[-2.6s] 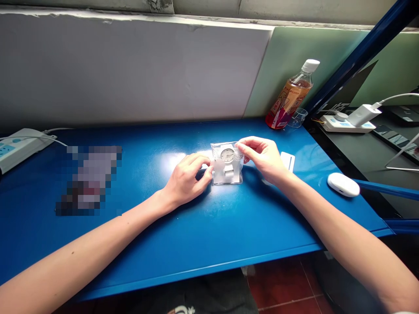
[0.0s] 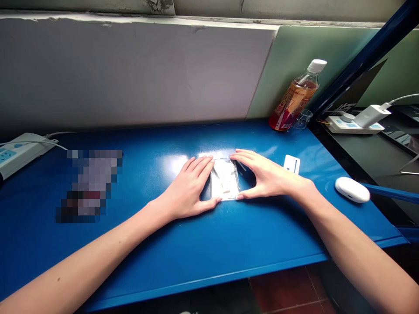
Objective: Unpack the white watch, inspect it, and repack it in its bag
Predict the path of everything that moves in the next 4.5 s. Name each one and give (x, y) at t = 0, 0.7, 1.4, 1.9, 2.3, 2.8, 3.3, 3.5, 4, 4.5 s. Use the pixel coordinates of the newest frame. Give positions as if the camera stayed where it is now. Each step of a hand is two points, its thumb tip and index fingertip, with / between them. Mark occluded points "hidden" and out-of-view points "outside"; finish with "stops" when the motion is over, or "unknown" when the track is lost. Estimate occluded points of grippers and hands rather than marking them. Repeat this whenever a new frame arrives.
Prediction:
small clear plastic bag with white label: (225, 179) (223, 179) (222, 177) (222, 176) (223, 176) (218, 170) stops
left hand: (220, 199)/(220, 163) (219, 202)/(214, 160) (219, 200)/(214, 159) (219, 198)/(214, 158) (215, 192)/(211, 158) (215, 187)/(213, 163) (217, 193)/(213, 164) (217, 191)/(210, 160) stops
right hand: (238, 198)/(228, 158) (236, 198)/(227, 158) (236, 197)/(230, 156) (235, 195)/(228, 155) (235, 185)/(230, 159) (237, 181)/(228, 159) (238, 187)/(229, 158) stops

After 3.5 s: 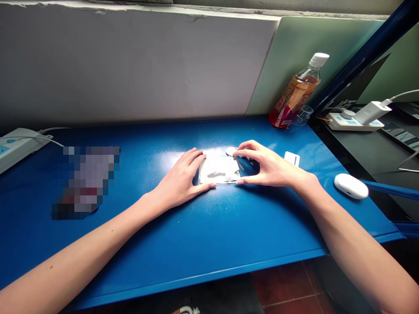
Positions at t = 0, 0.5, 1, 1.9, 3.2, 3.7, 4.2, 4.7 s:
left hand: (217, 188)/(210, 157) (215, 185)/(211, 158) (215, 185)/(209, 158) (213, 189)/(206, 158) (210, 180)/(211, 161) (206, 178)/(209, 151) (211, 184)/(207, 162) (210, 181)/(210, 157)
right hand: (238, 184)/(230, 156) (237, 184)/(228, 155) (237, 184)/(229, 154) (236, 183)/(229, 154) (236, 175)/(225, 163) (237, 161)/(232, 151) (234, 183)/(223, 159) (227, 182)/(218, 161)

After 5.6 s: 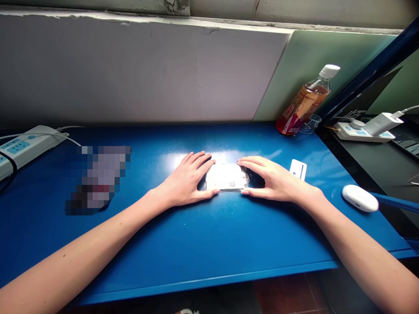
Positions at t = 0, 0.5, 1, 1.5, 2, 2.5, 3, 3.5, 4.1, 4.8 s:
white wristwatch: (227, 176) (227, 175) (228, 176) (227, 175) (226, 175) (227, 175) (229, 174) (229, 174) (231, 173) (245, 172)
right hand: (242, 193)/(236, 165) (244, 192)/(238, 164) (244, 184)/(236, 166) (246, 178)/(236, 168) (245, 177)/(235, 170) (251, 172)/(241, 168) (250, 174)/(239, 171) (246, 183)/(239, 167) (242, 181)/(237, 176) (254, 176)/(249, 170)

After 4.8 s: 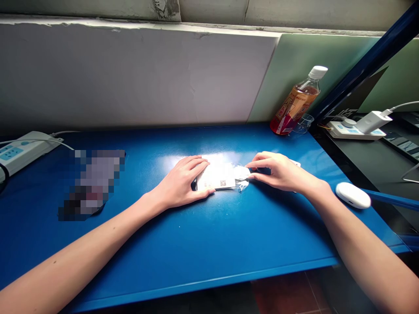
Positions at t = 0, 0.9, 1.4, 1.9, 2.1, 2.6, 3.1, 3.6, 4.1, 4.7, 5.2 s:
white wristwatch: (240, 173) (250, 170) (251, 169) (249, 154) (250, 151) (239, 163) (249, 177) (243, 142) (218, 152) (221, 149) (223, 147)
small clear plastic bag with white label: (219, 176) (219, 176) (219, 176) (220, 176) (220, 176) (208, 170) stops
left hand: (214, 192)/(212, 165) (214, 192)/(212, 165) (214, 193)/(212, 165) (213, 192)/(212, 163) (212, 190)/(204, 145) (218, 198)/(228, 182) (226, 185)/(230, 183) (243, 171)/(256, 185) (228, 175)/(244, 186) (232, 172)/(246, 185) (232, 171)/(247, 183)
right hand: (249, 177)/(244, 170) (248, 177)/(243, 170) (242, 177)/(238, 169) (255, 158)/(252, 155) (255, 157)/(250, 154) (245, 166)/(241, 161) (241, 189)/(238, 169) (242, 124)/(221, 136) (211, 131)/(192, 141) (221, 126)/(196, 141) (223, 123)/(197, 138)

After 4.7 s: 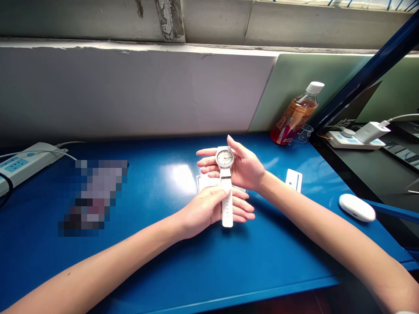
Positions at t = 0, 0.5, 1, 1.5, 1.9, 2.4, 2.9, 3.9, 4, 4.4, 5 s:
left hand: (236, 186)/(250, 198) (236, 185)/(251, 197) (237, 187)/(250, 197) (242, 189)/(251, 201) (241, 187)/(249, 199) (236, 188)/(249, 201) (238, 186)/(248, 200) (240, 191)/(251, 207) (239, 191)/(251, 208) (239, 189)/(250, 204) (236, 189)/(250, 202)
right hand: (224, 139)/(200, 154) (226, 136)/(201, 151) (224, 137)/(200, 154) (239, 144)/(215, 155) (240, 147)/(213, 153) (234, 153)/(210, 153) (236, 151)/(216, 145) (236, 153)/(211, 162) (236, 152)/(211, 163) (236, 154)/(211, 159) (239, 158)/(213, 159)

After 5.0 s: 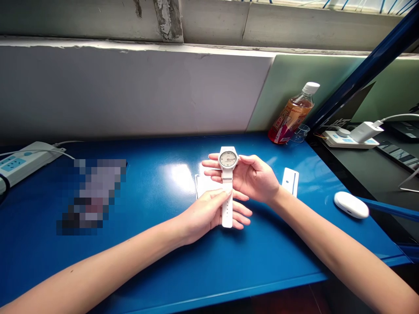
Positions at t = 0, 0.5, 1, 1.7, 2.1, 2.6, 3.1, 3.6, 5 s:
white wristwatch: (228, 162) (228, 163) (233, 160) (232, 165) (231, 164) (232, 167) (233, 167) (233, 168) (246, 153)
left hand: (234, 187)/(247, 200) (236, 188)/(249, 203) (241, 190)/(240, 194) (245, 194)/(246, 197) (247, 199)/(254, 204) (250, 202)/(252, 205) (248, 200)/(251, 204) (249, 201)/(252, 205) (206, 160)/(238, 173)
right hand: (237, 157)/(210, 157) (234, 157)/(210, 158) (237, 155)/(223, 151) (231, 158)/(214, 157) (229, 158)/(214, 157) (234, 151)/(212, 160) (238, 146)/(213, 161) (238, 146)/(213, 161) (253, 135)/(246, 142)

